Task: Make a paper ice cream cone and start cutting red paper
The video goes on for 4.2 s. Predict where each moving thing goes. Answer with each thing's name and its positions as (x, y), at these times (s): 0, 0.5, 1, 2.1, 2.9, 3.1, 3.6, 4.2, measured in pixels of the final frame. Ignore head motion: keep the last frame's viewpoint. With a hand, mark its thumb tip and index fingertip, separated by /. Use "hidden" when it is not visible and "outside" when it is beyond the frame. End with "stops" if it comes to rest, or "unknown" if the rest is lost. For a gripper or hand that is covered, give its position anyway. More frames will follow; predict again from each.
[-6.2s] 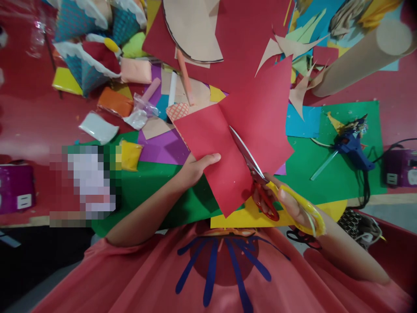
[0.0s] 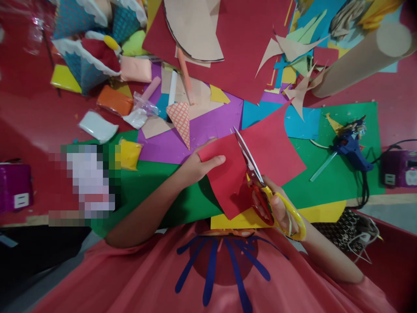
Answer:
scissors with red and yellow handles: (263, 184) (262, 186) (297, 174) (277, 87) stops
red paper sheet: (261, 156) (262, 155) (266, 141) stops
thin pale green paper strip: (289, 223) (285, 221) (333, 220) (269, 130) (272, 138) stops
left hand: (227, 155)/(228, 151) (228, 155)/(227, 150) (229, 154)/(225, 144) (226, 142)/(224, 134) (229, 131)/(228, 132) (228, 131)/(227, 135) (229, 133)/(228, 142) (229, 134)/(227, 140)
right hand: (273, 196)/(248, 189) (268, 197)/(246, 187) (305, 185)/(280, 178) (256, 111)/(254, 121) (251, 131)/(243, 131) (249, 134)/(242, 132) (253, 127)/(237, 131) (248, 131)/(239, 133)

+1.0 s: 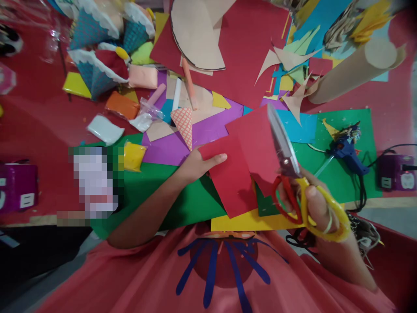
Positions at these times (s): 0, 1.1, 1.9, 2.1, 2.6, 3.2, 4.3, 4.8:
scissors with red and yellow handles: (295, 176) (275, 94) stops
thin pale green paper strip: (329, 219) (268, 134) (271, 142) (270, 143) (273, 142) (271, 142) (266, 160) (285, 138)
left hand: (230, 156)/(226, 147) (227, 146)/(225, 138) (230, 135)/(229, 136) (229, 135)/(228, 138) (229, 137)/(229, 145) (230, 138)/(228, 144) (227, 129)/(222, 140) (224, 133)/(219, 146)
right hand: (302, 186)/(279, 180) (256, 117)/(253, 126) (250, 135)/(243, 135) (249, 138)/(242, 136) (253, 132)/(238, 135) (248, 135)/(239, 137) (242, 156)/(234, 139) (268, 119)/(253, 122)

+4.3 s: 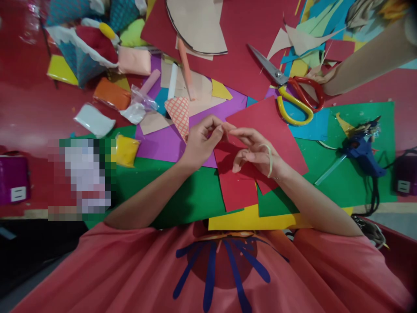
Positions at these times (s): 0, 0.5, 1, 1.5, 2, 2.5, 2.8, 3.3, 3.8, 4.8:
small red paper piece: (235, 172) (235, 172) (235, 172) (235, 169) (235, 168) (221, 134) (258, 136) (256, 155) (251, 154) (242, 160)
thin pale green paper strip: (270, 159) (293, 134) (294, 134) (295, 136) (288, 135) (261, 155) (344, 97) hidden hidden hidden
left hand: (227, 122)/(222, 135) (224, 127)/(218, 142) (229, 134)/(231, 130) (234, 141)/(232, 129) (233, 138)/(222, 134) (202, 108)/(198, 109) (222, 125)/(217, 107) (224, 146)/(227, 132) (217, 151)/(221, 140) (225, 155)/(223, 147)
right hand: (243, 154)/(235, 134) (274, 112)/(257, 115) (278, 109)/(250, 115) (283, 105)/(248, 111) (269, 111)/(252, 113) (240, 145)/(246, 140) (312, 118)/(305, 100) (245, 145)/(234, 139) (294, 153)/(288, 134) (231, 180)/(234, 168)

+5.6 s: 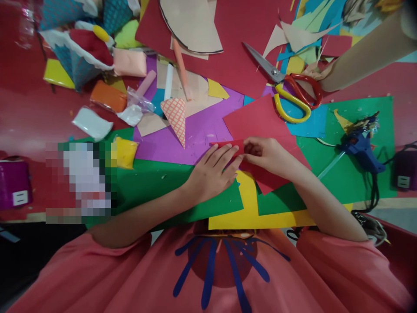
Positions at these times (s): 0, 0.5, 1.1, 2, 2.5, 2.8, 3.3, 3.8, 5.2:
left hand: (235, 172)/(243, 156) (237, 174)/(243, 156) (239, 174)/(242, 155) (241, 175)/(242, 154) (232, 174)/(233, 153) (225, 174)/(230, 154) (223, 176)/(228, 154) (225, 176)/(227, 154) (227, 178)/(226, 154)
right hand: (242, 155)/(244, 153) (250, 157)/(239, 148) (251, 154)/(240, 145) (250, 152)/(241, 142) (241, 159)/(240, 143) (240, 160)/(241, 142) (240, 161)/(239, 142) stops

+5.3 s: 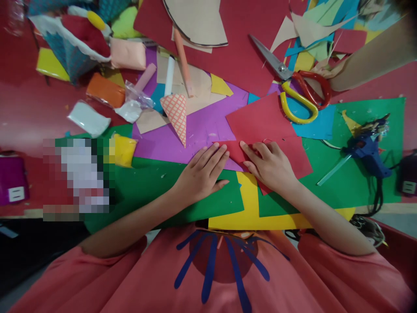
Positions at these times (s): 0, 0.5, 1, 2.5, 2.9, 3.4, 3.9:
left hand: (228, 179)/(229, 153) (229, 178)/(232, 153) (223, 174)/(224, 151) (232, 181)/(238, 165) (237, 186)/(242, 170) (217, 166)/(219, 145) (218, 169)/(224, 152)
right hand: (242, 162)/(240, 140) (244, 160)/(238, 141) (244, 161)/(240, 141) (245, 159)/(239, 141) (247, 156)/(240, 140) (241, 166)/(243, 141) (246, 168)/(250, 140)

